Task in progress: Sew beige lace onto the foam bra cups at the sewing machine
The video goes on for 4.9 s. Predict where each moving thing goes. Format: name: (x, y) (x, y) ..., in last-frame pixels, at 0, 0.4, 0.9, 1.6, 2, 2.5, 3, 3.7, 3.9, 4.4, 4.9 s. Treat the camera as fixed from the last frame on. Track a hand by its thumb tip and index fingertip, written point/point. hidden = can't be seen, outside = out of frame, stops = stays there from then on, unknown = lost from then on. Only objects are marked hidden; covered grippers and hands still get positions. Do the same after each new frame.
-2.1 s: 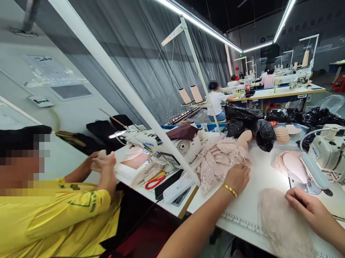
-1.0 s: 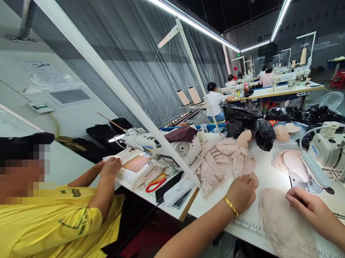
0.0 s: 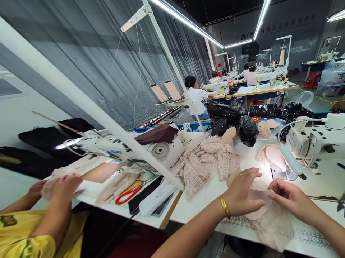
beige lace piece: (272, 222) (267, 173) (276, 186) (280, 185) (284, 184) (285, 183) (285, 182) (279, 208) (280, 204) (287, 204) (288, 201)
beige foam bra cup: (258, 204) (267, 175) (278, 180) (282, 181) (283, 180) (284, 180) (284, 181) (277, 208) (281, 203) (287, 204) (289, 201)
left hand: (262, 207)/(262, 183) (254, 177)/(254, 181) (274, 187)/(269, 189) (278, 189)/(277, 189) (281, 187)/(279, 186) (280, 181)/(280, 180) (278, 174)/(279, 173) (264, 188)/(263, 185) (259, 180)/(269, 185) (274, 189)/(282, 187) (281, 188)/(286, 186)
right hand: (269, 192)/(271, 196) (290, 186)/(281, 185) (294, 185)/(282, 186) (297, 190)/(288, 193) (295, 186)/(286, 187) (297, 182)/(288, 183) (298, 180)/(295, 186) (293, 218)/(293, 196) (302, 216)/(301, 196) (301, 205)/(302, 186) (302, 207)/(304, 187)

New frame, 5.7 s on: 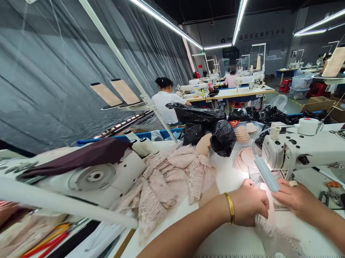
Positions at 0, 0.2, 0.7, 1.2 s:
beige lace piece: (271, 224) (271, 223) (272, 219) (272, 217)
beige foam bra cup: (269, 204) (270, 203) (269, 201) (267, 196)
left hand: (261, 221)/(262, 223) (262, 221)/(263, 223) (261, 217)/(262, 218) (259, 207)/(260, 211)
right hand: (281, 194)/(271, 200) (286, 193)/(272, 196) (283, 192)/(270, 188) (284, 192)/(272, 191)

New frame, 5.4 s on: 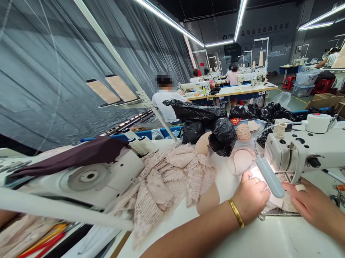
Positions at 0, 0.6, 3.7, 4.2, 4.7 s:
beige lace piece: hidden hidden (199, 173) (130, 144) (234, 230)
black thread snips: (334, 201) (334, 201) hidden hidden (285, 217)
right hand: (293, 196)/(282, 195) (289, 201)/(277, 202) unknown

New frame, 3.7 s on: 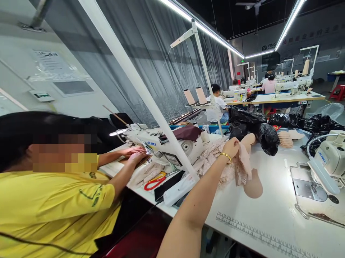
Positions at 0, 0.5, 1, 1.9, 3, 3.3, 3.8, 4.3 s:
beige lace piece: (242, 162) (214, 129) (279, 205) (294, 198) (294, 235) (294, 227) (293, 220) (292, 223)
left hand: (242, 144)/(239, 142) (227, 125)/(226, 120) (304, 229)/(300, 194) (259, 179)/(265, 171) (285, 203)/(284, 205) (282, 191)/(280, 191) (286, 196)/(285, 178) (260, 156)/(257, 156)

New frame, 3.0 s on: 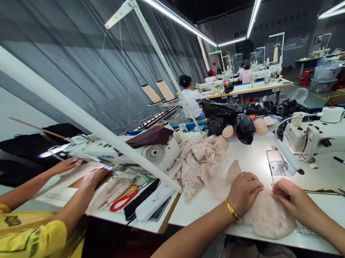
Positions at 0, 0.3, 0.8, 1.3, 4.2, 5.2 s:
beige lace piece: (270, 214) (269, 207) (268, 201) (268, 203) hidden (271, 188)
beige foam bra cup: hidden hidden hidden hidden (255, 145) (269, 186)
left hand: (262, 187)/(262, 189) (259, 177)/(258, 177) (263, 181)/(261, 164) (238, 148)/(236, 148) (251, 137)/(252, 137) (280, 215)/(277, 188)
right hand: (276, 194)/(275, 198) (277, 185)/(280, 192) (276, 185)/(276, 187) (277, 184)/(275, 188) unknown

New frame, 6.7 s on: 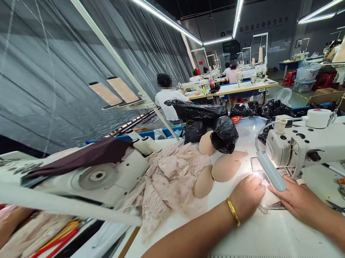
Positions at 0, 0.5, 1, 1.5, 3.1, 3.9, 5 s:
beige lace piece: (268, 193) (267, 194) (266, 195) (267, 195) (266, 190) (275, 251) (270, 223)
beige foam bra cup: (266, 188) (265, 188) (265, 190) (266, 190) (265, 186) (270, 247) (270, 223)
left hand: (257, 192)/(258, 197) (260, 194)/(258, 199) (261, 194)/(261, 199) (264, 198)/(260, 201) (263, 187)/(265, 188) outside/(278, 238) outside/(287, 247)
right hand: (283, 193)/(269, 190) (282, 195)/(272, 197) (282, 197)/(273, 200) (283, 197)/(271, 200) (275, 192)/(271, 189) (296, 219)/(275, 199) (292, 238)/(286, 207)

